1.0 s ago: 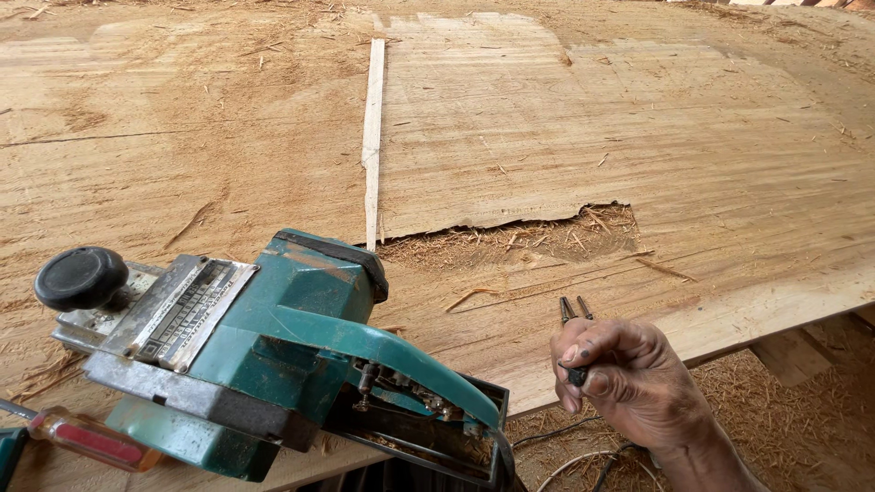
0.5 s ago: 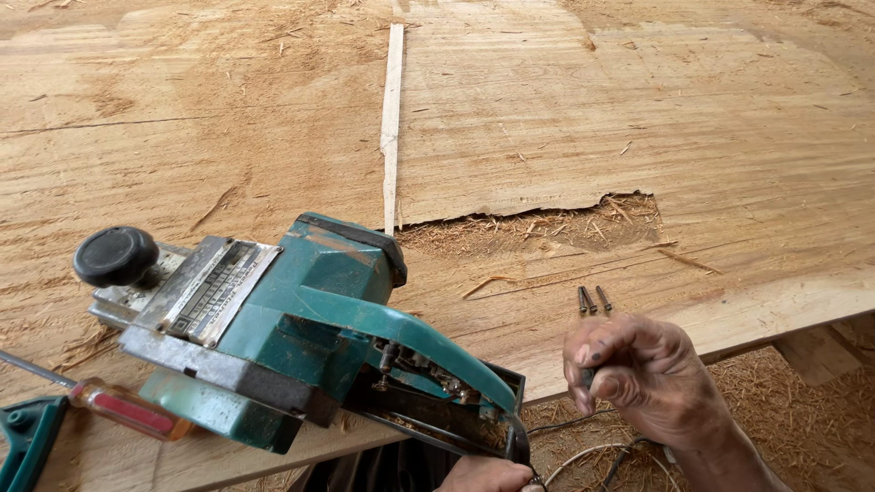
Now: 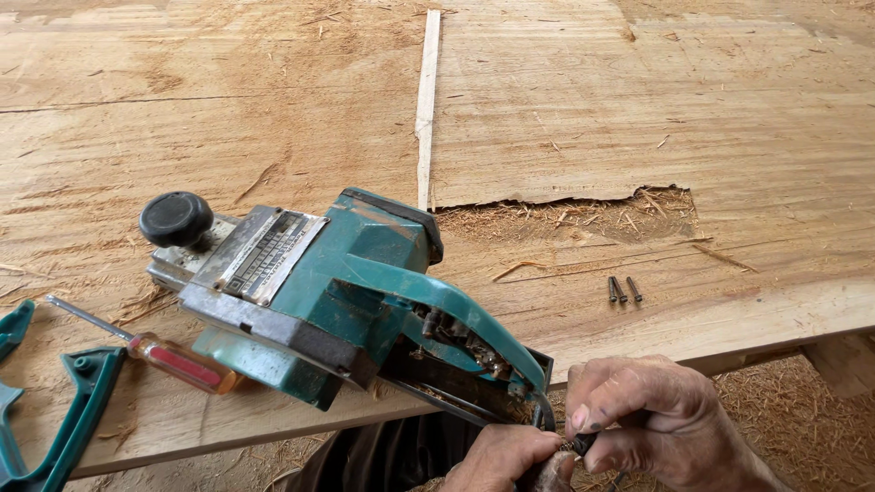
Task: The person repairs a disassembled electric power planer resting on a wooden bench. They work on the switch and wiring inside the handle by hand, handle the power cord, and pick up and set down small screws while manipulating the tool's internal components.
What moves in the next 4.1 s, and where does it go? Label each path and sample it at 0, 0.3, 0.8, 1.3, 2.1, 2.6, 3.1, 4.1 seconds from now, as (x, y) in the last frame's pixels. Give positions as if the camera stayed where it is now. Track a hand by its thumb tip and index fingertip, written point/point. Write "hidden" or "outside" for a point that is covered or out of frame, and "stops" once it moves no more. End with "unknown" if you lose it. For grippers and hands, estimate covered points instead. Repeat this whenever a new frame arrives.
small black plastic part: (581, 443) (572, 457) (561, 464) (554, 467) (554, 461) (550, 463) (550, 462) (565, 475)
black power cord: (545, 417) (544, 433) (556, 436) (552, 436) (549, 429) (545, 427) (542, 418) (541, 429)
left hand: (571, 459)/(556, 447) (566, 466)/(555, 452) (551, 465)/(538, 453) (553, 467)/(538, 458) (552, 475)/(542, 453) (552, 477)/(542, 465) (553, 477)/(533, 463) outside/(549, 483)
right hand: (600, 465)/(589, 430) (591, 477)/(582, 442) (570, 491)/(569, 461) outside/(562, 459) (565, 472)/(561, 457) (558, 479)/(556, 460) outside/(560, 467) (578, 482)/(588, 475)

